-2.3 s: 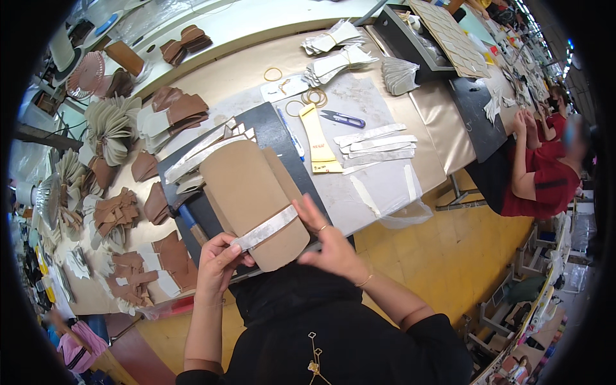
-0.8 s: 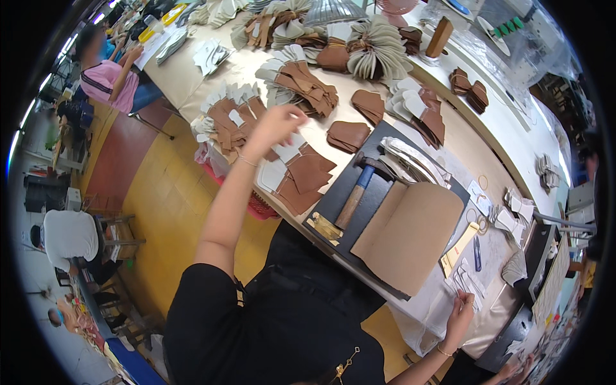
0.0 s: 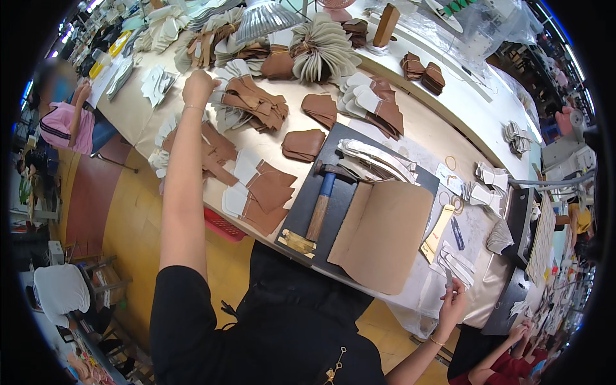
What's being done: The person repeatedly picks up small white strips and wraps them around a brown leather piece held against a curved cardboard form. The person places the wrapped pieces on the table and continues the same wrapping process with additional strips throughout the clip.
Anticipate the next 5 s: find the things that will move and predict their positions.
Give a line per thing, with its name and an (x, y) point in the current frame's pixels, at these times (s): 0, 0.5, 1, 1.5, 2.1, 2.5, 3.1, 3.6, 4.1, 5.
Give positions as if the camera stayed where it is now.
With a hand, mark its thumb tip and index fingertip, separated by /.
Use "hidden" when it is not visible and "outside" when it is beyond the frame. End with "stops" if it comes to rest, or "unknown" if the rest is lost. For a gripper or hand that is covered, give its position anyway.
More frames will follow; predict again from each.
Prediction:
white lining strip: (449, 283) (444, 272) (440, 275) (435, 272) (442, 269) (440, 272) (444, 266) (422, 266) (385, 255) (391, 253)
brown leather strap with white tip: hidden hidden (276, 108) (273, 82) (350, 131) (395, 231) (400, 251) (402, 254) (382, 259) (383, 257)
left hand: (219, 84)/(207, 85) (320, 107)/(312, 103) (261, 107)/(267, 92) (268, 82)/(268, 85) (344, 132)/(353, 110) (409, 239)/(415, 224) (362, 240)/(368, 235) (364, 237)/(369, 246) (360, 227)/(366, 249) (359, 244)/(358, 248)
right hand: (450, 286)/(452, 280) (445, 277)/(447, 269) (441, 279)/(443, 271) (437, 278)/(439, 270) (443, 273)/(447, 262) (444, 262)/(442, 253) (442, 261)/(437, 266) (421, 264)/(421, 262) (381, 250)/(388, 248) (403, 253)/(406, 252)

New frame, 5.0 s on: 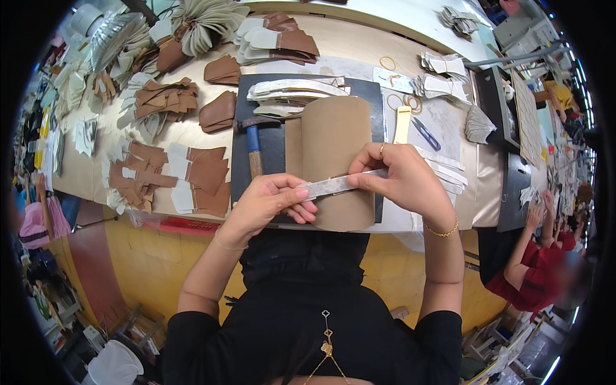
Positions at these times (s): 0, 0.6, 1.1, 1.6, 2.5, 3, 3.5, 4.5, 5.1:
white lining strip: (345, 183) (342, 181) (321, 170) (321, 169) (337, 178) (334, 181) (333, 179) (334, 180) (401, 151)
brown leather strap with white tip: (337, 192) (336, 190) hidden hidden (335, 185) (332, 187) (329, 185) (330, 185) (390, 154)
left hand: (305, 188)/(310, 191) (308, 188)/(307, 191) (287, 174)/(284, 176) (289, 177)/(287, 179) (299, 186)/(297, 189) (298, 186)/(297, 189) (294, 186)/(293, 188) (297, 187)/(293, 190) (345, 126)/(347, 126)
right hand: (355, 179)/(362, 176) (352, 179)/(357, 174) (336, 170)/(347, 164) (339, 168)/(351, 163) (378, 167)/(377, 173) (369, 172)/(371, 178) (367, 174)/(364, 178) (362, 207)/(367, 167) (430, 170)/(433, 161)

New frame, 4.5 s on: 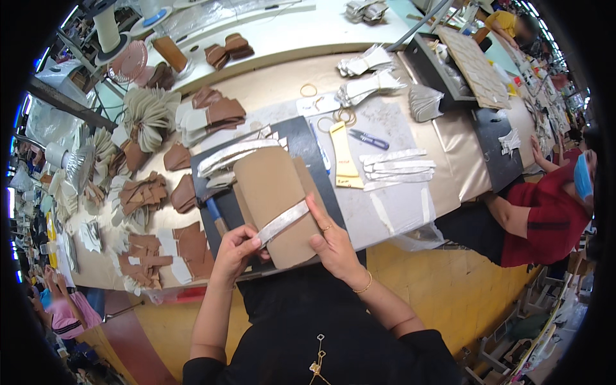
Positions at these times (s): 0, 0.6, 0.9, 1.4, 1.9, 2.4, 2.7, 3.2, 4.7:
white lining strip: (283, 221) (308, 178) (234, 148) stops
brown leather strap with white tip: (285, 226) (308, 184) (235, 151) stops
white lining strip: hidden hidden (389, 156) (394, 160) (280, 174) (229, 192) (243, 184) (246, 246) (335, 165)
hammer with blue-taped wooden handle: (218, 218) (218, 218) (218, 218) (218, 218) (218, 218) (218, 218) (218, 218) (187, 235) hidden
left hand: (257, 238)/(257, 240) (245, 184)/(253, 180) (196, 158)/(199, 157) (207, 183)/(204, 173) (186, 211)/(185, 201) (137, 233)/(139, 226) (164, 231)/(167, 232) (213, 239)/(206, 223) (130, 249)/(123, 254)
right hand: (310, 238)/(308, 200) (389, 170)/(389, 160) (391, 169)/(392, 160) (386, 162)/(389, 158) (285, 180)/(273, 163) (250, 194)/(236, 188) (252, 188)/(242, 180) (241, 245)/(241, 224) (343, 163)/(332, 149)

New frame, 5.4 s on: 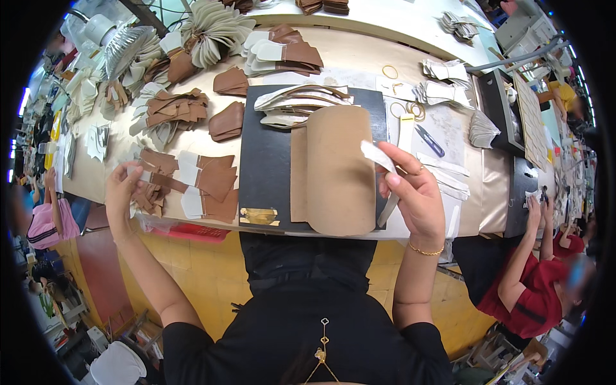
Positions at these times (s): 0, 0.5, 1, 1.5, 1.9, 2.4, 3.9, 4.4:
white lining strip: (387, 166) (469, 189) (372, 187) (414, 162) (409, 182) (409, 182) stops
brown leather strap with white tip: (166, 181) (390, 231) (361, 207) stops
left hand: (140, 169)/(138, 168) (338, 202)/(341, 194) (320, 211)/(317, 188) outside outside unknown
right hand: (389, 175)/(381, 146) (475, 189)/(469, 179) (375, 190)/(372, 190) (417, 170)/(412, 171) (411, 188)/(411, 189) stops

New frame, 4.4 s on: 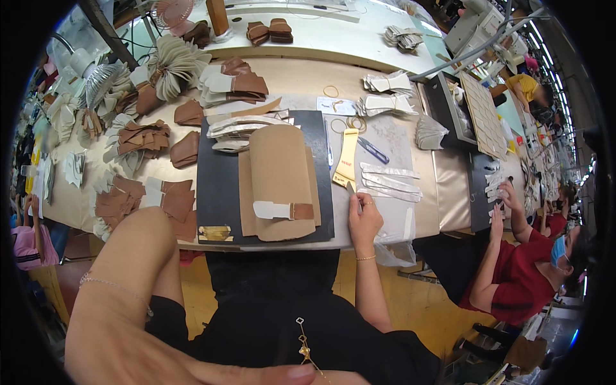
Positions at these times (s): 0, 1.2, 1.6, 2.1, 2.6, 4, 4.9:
white lining strip: (352, 191) (351, 191) (352, 191) (353, 192) (368, 186) (285, 219) (284, 218)
brown leather strap with white tip: (300, 211) (300, 211) (300, 211) (300, 211) (300, 211) (288, 221) (285, 221)
right hand: (355, 196)/(357, 197) (354, 197)/(355, 199) (354, 196)/(355, 198) (355, 197)/(357, 197) (369, 191)/(367, 187) (284, 216)/(295, 221) (283, 215)/(294, 220)

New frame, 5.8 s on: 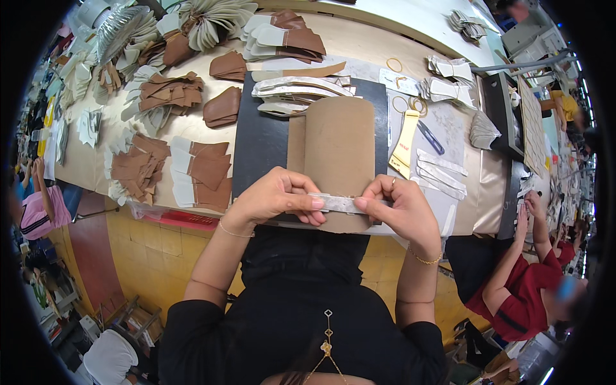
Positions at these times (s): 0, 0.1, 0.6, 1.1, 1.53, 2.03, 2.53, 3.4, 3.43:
white lining strip: (348, 204) (349, 204) (344, 204) (340, 204) (336, 204) (334, 202) (336, 201) (337, 206) (339, 206)
brown leather strap with white tip: (352, 208) (352, 208) (352, 199) (344, 198) (339, 198) (337, 197) (340, 195) (340, 200) (342, 200)
left hand: (320, 202)/(321, 205) (320, 202)/(320, 205) (317, 204)/(315, 205) (304, 198)/(304, 197) (302, 196)/(300, 196) (299, 194)/(297, 196) (297, 196)/(296, 198) (306, 202)/(306, 201) (306, 205)/(307, 204)
right hand: (357, 202)/(366, 205) (356, 202)/(365, 205) (358, 202)/(373, 206) (365, 200)/(373, 207) (363, 196)/(370, 203) (370, 191)/(367, 195) (386, 199)/(389, 187) (394, 206)/(394, 180) (402, 198)/(401, 178)

